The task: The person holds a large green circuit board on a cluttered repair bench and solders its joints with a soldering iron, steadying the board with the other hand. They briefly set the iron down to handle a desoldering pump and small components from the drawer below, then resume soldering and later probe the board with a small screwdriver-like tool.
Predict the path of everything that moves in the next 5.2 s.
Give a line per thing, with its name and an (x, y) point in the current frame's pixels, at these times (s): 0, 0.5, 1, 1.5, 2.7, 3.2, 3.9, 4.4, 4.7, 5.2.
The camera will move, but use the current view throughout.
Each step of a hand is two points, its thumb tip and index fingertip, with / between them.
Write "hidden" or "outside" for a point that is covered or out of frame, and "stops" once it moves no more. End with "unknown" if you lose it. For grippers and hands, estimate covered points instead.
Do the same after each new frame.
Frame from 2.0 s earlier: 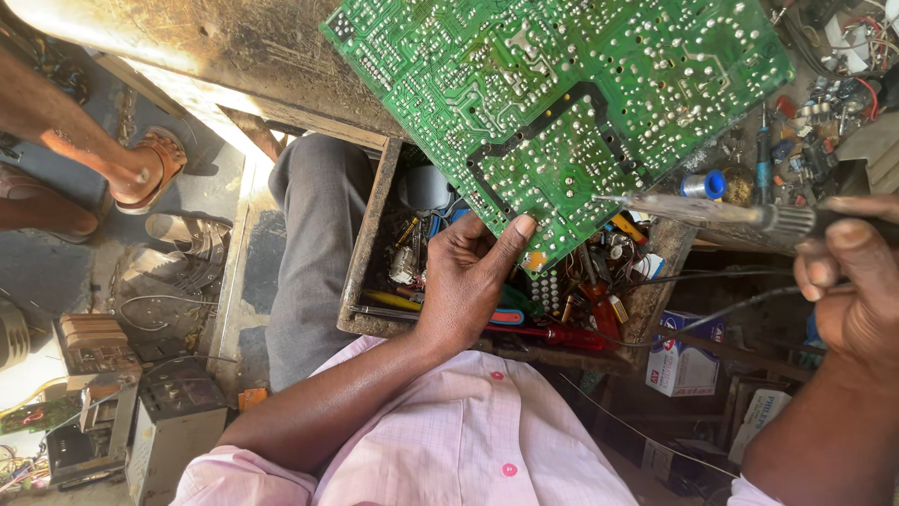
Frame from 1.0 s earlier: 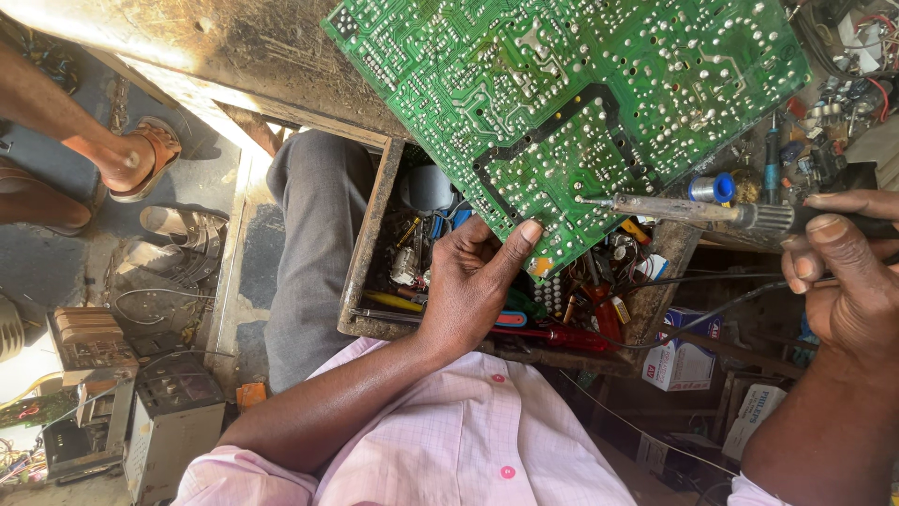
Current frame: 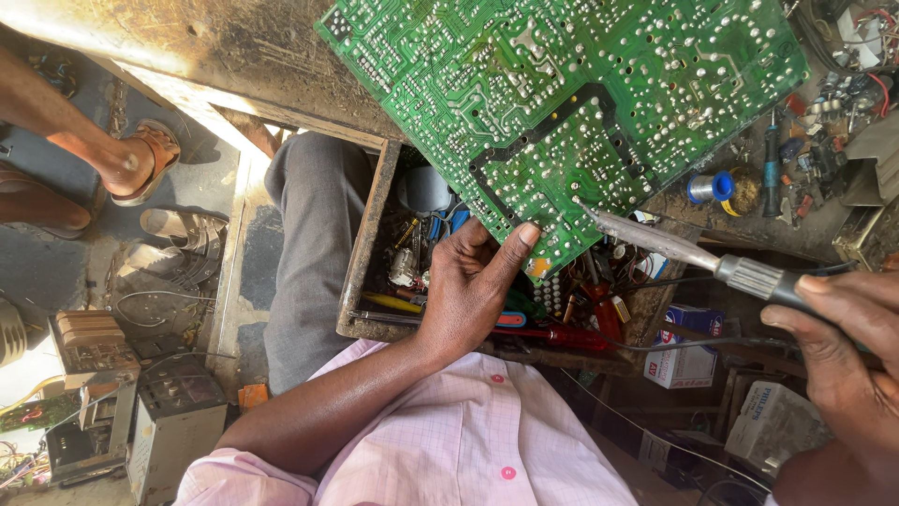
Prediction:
soldering iron: (733, 270) (730, 273) (725, 265) (713, 278) (712, 277) (715, 268) (748, 196) (756, 185) (755, 191) (752, 205)
right hand: (784, 320)/(803, 292) (787, 344)/(784, 310) (786, 331)/(781, 307) (762, 355)/(757, 317) (765, 329)/(777, 291) (773, 295)/(777, 273) (806, 198)/(812, 178) (817, 184)/(821, 163) (819, 189)/(819, 167) (819, 213)/(815, 190)

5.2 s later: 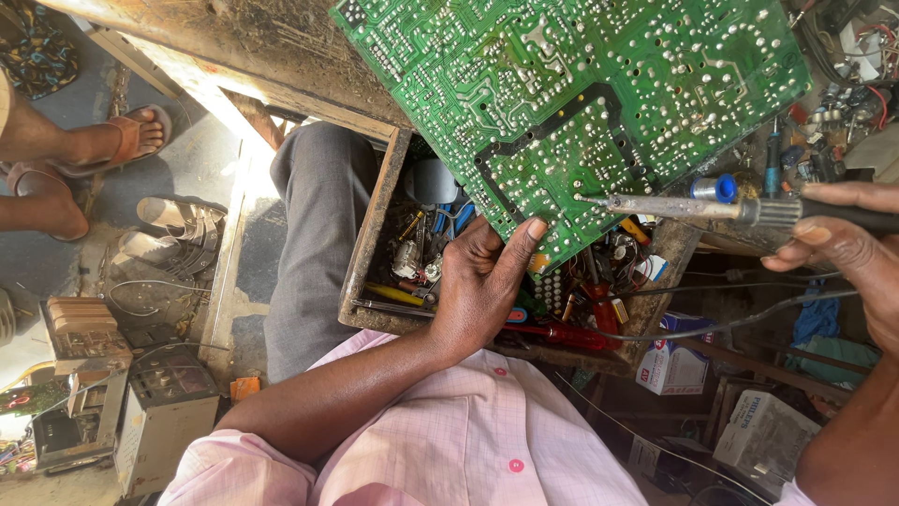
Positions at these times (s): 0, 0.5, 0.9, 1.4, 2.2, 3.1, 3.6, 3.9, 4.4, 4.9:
soldering iron: (749, 211) (743, 228) (737, 234) (732, 248) (716, 268) (710, 280) (711, 278) (711, 275) (711, 273) (717, 269)
right hand: (814, 220)/(810, 197) (805, 244)/(802, 220) (796, 249)/(795, 226) (788, 264)/(788, 249) (760, 285)/(762, 275) (751, 297)/(757, 287) (753, 296)/(758, 287) (755, 292)/(759, 284) (756, 292)/(760, 282) (764, 285)/(768, 274)

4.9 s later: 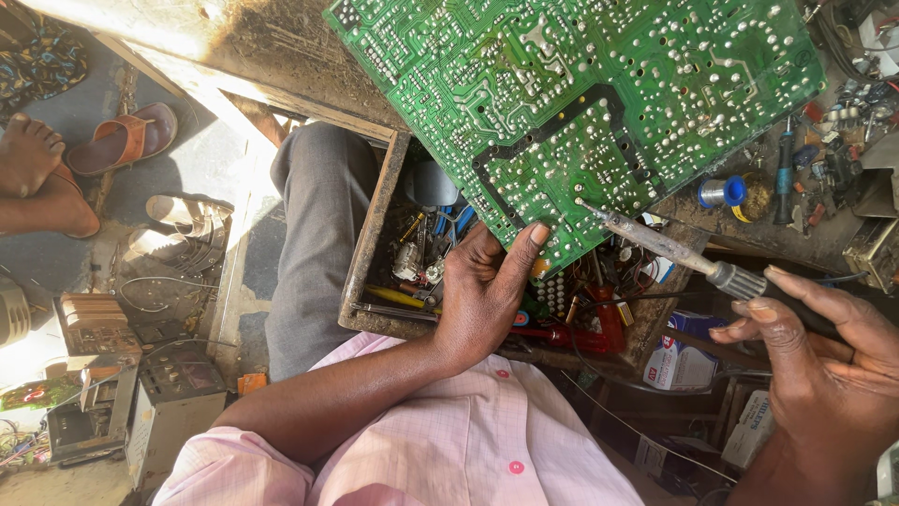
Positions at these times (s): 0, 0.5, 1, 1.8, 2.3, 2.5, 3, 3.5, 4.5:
left hand: (538, 233)/(549, 240) (537, 232)/(547, 240) (534, 224)/(544, 215) (555, 227)/(553, 217) (552, 224)/(554, 215) (554, 224)/(553, 217) (552, 223)/(552, 218) (558, 225)/(553, 212) (557, 227)/(545, 208)
right hand: (772, 294)/(777, 282) (769, 294)/(776, 282) (768, 289)/(773, 276) (764, 287)/(774, 273) (762, 285)/(771, 273) (759, 289)/(770, 273) (757, 289)/(768, 272) (755, 291)/(765, 275) (756, 284)/(765, 268)

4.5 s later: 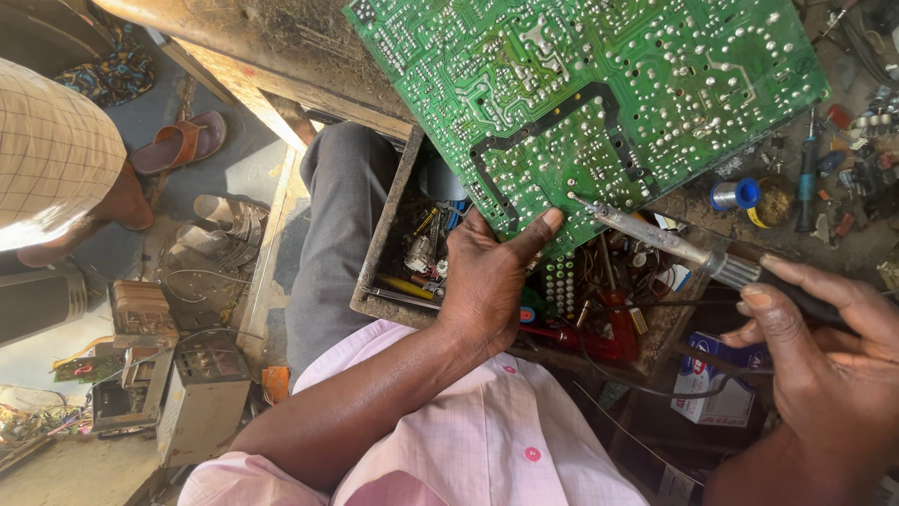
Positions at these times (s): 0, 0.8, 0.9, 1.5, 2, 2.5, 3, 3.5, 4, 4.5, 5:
soldering iron: (718, 264) (740, 257) (738, 255) (718, 270) (710, 278) (687, 298) (708, 273) (752, 210) (759, 185) (749, 213) (729, 229)
right hand: (762, 285)/(775, 270) (799, 281)/(812, 265) (798, 280)/(808, 260) (773, 303)/(776, 288) (758, 309)/(766, 281) (720, 334)/(732, 311) (748, 295)/(757, 271) (818, 226)/(812, 195) (819, 191)/(806, 157) (809, 227)/(801, 191) (780, 247)/(782, 217)

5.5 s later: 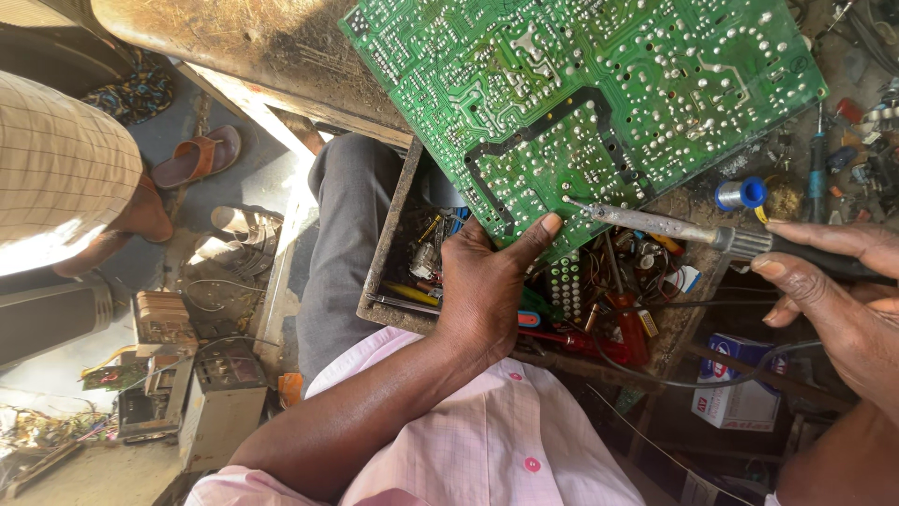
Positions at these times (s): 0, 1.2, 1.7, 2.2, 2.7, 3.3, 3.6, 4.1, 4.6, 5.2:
soldering iron: (725, 239) (709, 243) (738, 242) (772, 223) (775, 198) (750, 220) (745, 224) (741, 241) (729, 246) (723, 252)
left hand: (552, 220)/(542, 204) (544, 219)/(534, 196) (549, 221)/(544, 203) (547, 226)/(554, 218) (543, 224)/(555, 216) (538, 229)/(550, 220) (536, 238)/(541, 217) (438, 188)/(505, 167) (528, 196)/(543, 197) (532, 197)/(542, 200)
right hand: (771, 255)/(777, 224) (754, 263)/(762, 237) (782, 257)/(786, 235) (829, 226)/(837, 213) (831, 201)/(836, 178) (803, 228)/(823, 212) (800, 235)/(817, 218) (794, 252)/(809, 239) (775, 260)/(792, 246) (769, 276)/(783, 260)

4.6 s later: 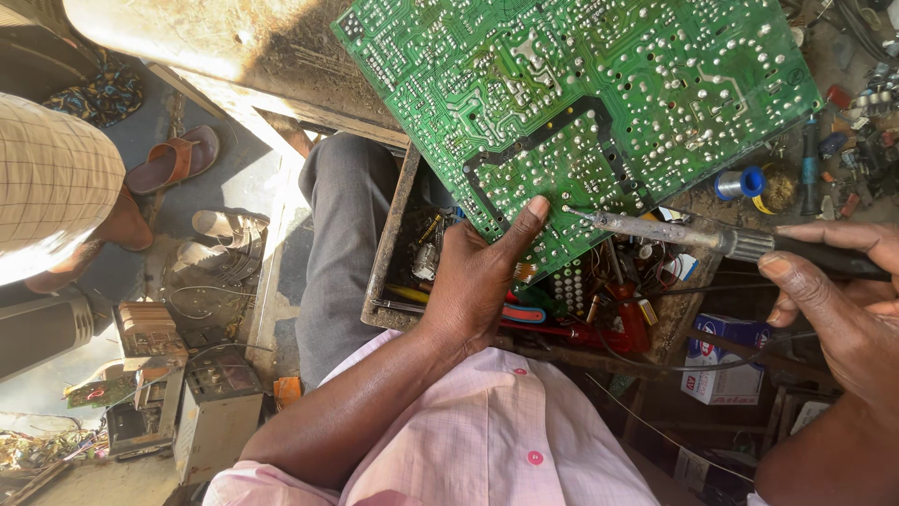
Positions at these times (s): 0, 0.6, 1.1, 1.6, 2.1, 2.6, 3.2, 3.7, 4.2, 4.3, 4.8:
soldering iron: (729, 242) (722, 247) (717, 265) (716, 278) (723, 273) (743, 212) (730, 210) (709, 274) (708, 264) (710, 268) (723, 269)
left hand: (538, 206)/(549, 204) (542, 207)/(548, 207) (542, 209)/(551, 206) (542, 210)/(552, 209) (542, 210)/(552, 213) (535, 211)/(557, 210) (530, 216)/(549, 220) (523, 218)/(535, 210) (446, 197)/(506, 171) (414, 191)/(509, 166) (458, 195)/(519, 193)
right hand: (775, 256)/(790, 241) (769, 271)/(780, 253) (767, 302)/(778, 277) (764, 325)/(774, 288) (767, 321)/(777, 283) (784, 225)/(778, 207) (791, 219)/(776, 192) (755, 311)/(768, 273) (750, 295)/(766, 260) (756, 296)/(773, 264) (771, 304)/(784, 274)

